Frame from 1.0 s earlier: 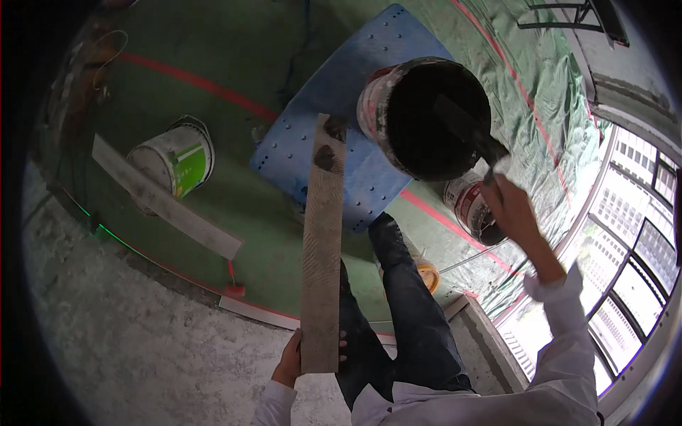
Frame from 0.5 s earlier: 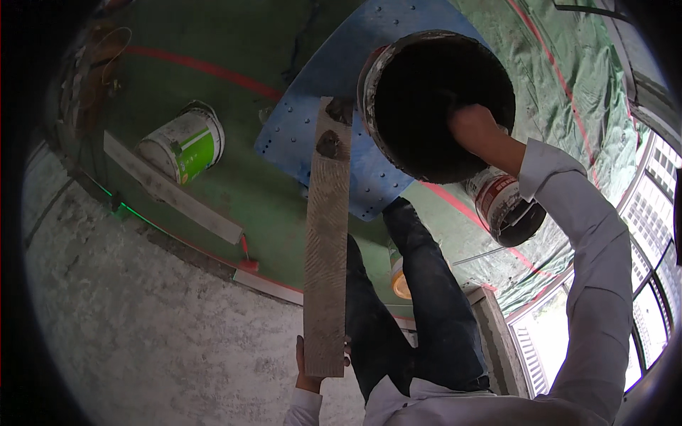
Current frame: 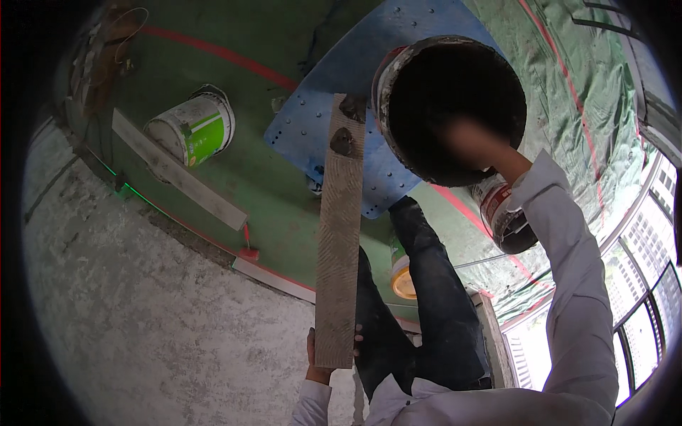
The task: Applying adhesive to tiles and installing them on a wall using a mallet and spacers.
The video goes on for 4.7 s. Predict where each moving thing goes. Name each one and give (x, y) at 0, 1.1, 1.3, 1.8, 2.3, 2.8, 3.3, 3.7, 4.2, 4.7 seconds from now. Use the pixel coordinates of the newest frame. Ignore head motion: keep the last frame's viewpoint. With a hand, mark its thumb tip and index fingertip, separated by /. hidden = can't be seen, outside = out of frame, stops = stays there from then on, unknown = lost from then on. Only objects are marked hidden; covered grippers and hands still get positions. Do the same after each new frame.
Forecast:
long narrow gray tile: (340, 226) (342, 229) (344, 230) (348, 212) (342, 217) (342, 221) (344, 234) (349, 232) (348, 225) (352, 205)
rectangular trowel: (439, 122) (368, 238) (423, 242) (478, 81) (454, 115) (446, 130) (433, 308) (377, 292) (464, 255) (469, 74)
left hand: (304, 328)/(345, 317) (323, 306)/(349, 292) (319, 303)/(348, 287) (316, 308)/(341, 293) (313, 318)/(340, 301) (314, 317)/(341, 300) (322, 302)/(348, 288) (325, 296)/(349, 286) (320, 307)/(347, 288) (317, 309)/(344, 290)
right hand: (436, 127)/(437, 128) (352, 260)/(357, 266) (407, 272)/(410, 266) (491, 112)/(493, 108) (467, 131)/(465, 125) (467, 150)/(469, 164) (377, 340)/(383, 330) (368, 316)/(365, 313) (459, 305)/(455, 297) (476, 98)/(479, 99)

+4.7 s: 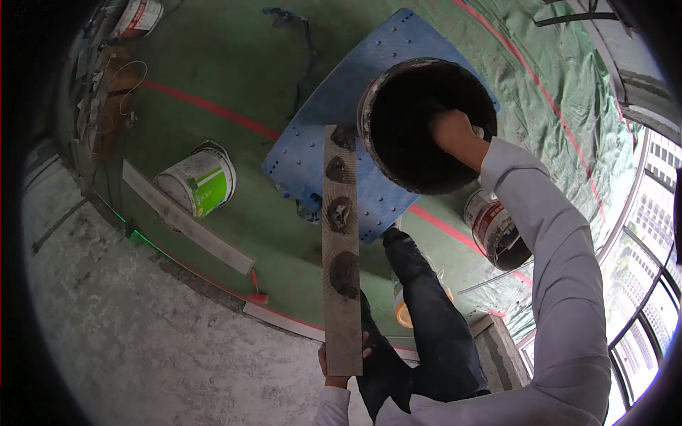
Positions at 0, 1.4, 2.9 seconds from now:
long narrow gray tile: (341, 245) (334, 284) (334, 297)
rectangular trowel: (428, 109) (457, 343) (440, 379)
right hand: (438, 129)/(441, 130) (447, 397)/(449, 389) (437, 402)/(442, 393)

